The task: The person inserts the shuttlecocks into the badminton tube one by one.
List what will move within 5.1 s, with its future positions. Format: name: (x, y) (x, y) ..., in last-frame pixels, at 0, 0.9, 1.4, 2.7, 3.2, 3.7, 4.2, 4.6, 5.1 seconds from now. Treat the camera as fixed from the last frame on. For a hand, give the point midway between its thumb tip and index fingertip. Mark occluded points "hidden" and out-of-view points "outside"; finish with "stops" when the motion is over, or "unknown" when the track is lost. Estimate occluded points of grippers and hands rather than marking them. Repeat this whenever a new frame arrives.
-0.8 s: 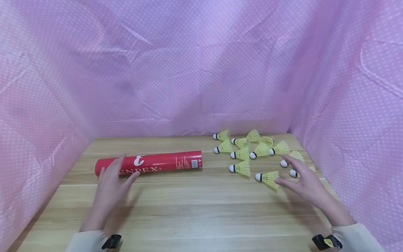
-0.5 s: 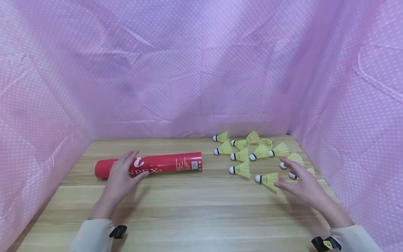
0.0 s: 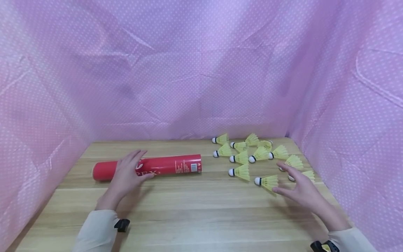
red badminton tube: (147, 167) (148, 168) (147, 168) (146, 170) (147, 173) (152, 173) (157, 174) (158, 174) (160, 174)
yellow shuttlecock: (268, 183) (268, 183) (266, 182) (266, 183) (263, 179) (257, 170) (243, 166) (231, 166) (220, 168)
left hand: (146, 164) (155, 168) (154, 168) (152, 172) (152, 175) (152, 176) (158, 176) (159, 176) (162, 177)
right hand: (276, 177) (269, 187) (270, 188) (271, 185) (270, 180) (266, 170) (253, 166) (240, 165) (224, 166)

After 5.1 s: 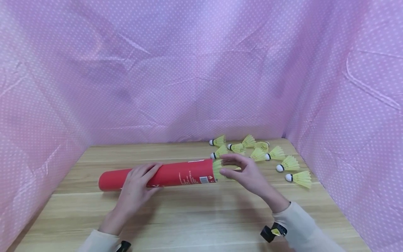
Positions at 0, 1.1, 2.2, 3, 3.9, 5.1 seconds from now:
right hand: (220, 166) (215, 171) (213, 171) (225, 170) (242, 172) (239, 179)

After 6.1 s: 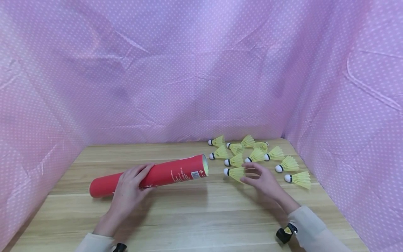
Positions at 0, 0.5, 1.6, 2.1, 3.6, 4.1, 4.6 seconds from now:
yellow shuttlecock: (236, 174) (233, 171) (219, 163) (212, 165) stops
right hand: (241, 174) (241, 171) (230, 163) (220, 163) (212, 167) stops

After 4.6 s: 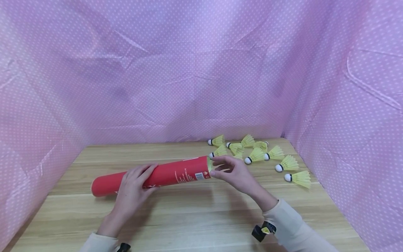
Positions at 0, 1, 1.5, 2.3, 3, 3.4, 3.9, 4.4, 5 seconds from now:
yellow shuttlecock: (237, 160) (237, 160) (237, 160) (237, 160) (234, 162) (235, 162) (235, 164) (233, 164) (230, 164)
right hand: (210, 167) (207, 170) (212, 170) (237, 160) (237, 163) stops

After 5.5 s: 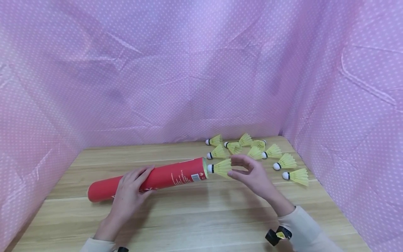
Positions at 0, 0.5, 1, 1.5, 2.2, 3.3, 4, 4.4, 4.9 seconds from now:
yellow shuttlecock: (220, 168) (213, 169) (208, 168) (206, 168) (206, 168) (205, 163) hidden hidden hidden
right hand: (228, 167) (219, 166) (209, 166) (207, 166) (205, 168) (205, 164) (210, 164) (219, 161) (223, 152)

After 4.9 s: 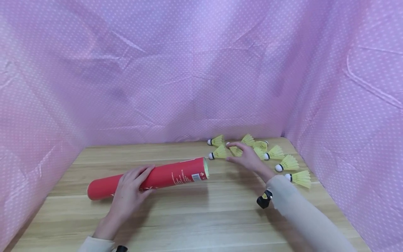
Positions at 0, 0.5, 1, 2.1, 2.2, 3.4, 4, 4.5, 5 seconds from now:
yellow shuttlecock: (218, 153) (218, 153) (217, 155) (214, 159) (213, 160) (219, 163) (219, 161) (212, 166) (209, 166)
right hand: (226, 153) (221, 153) (219, 156) (213, 159) (214, 160) (228, 163) (229, 161) (218, 164) (211, 165)

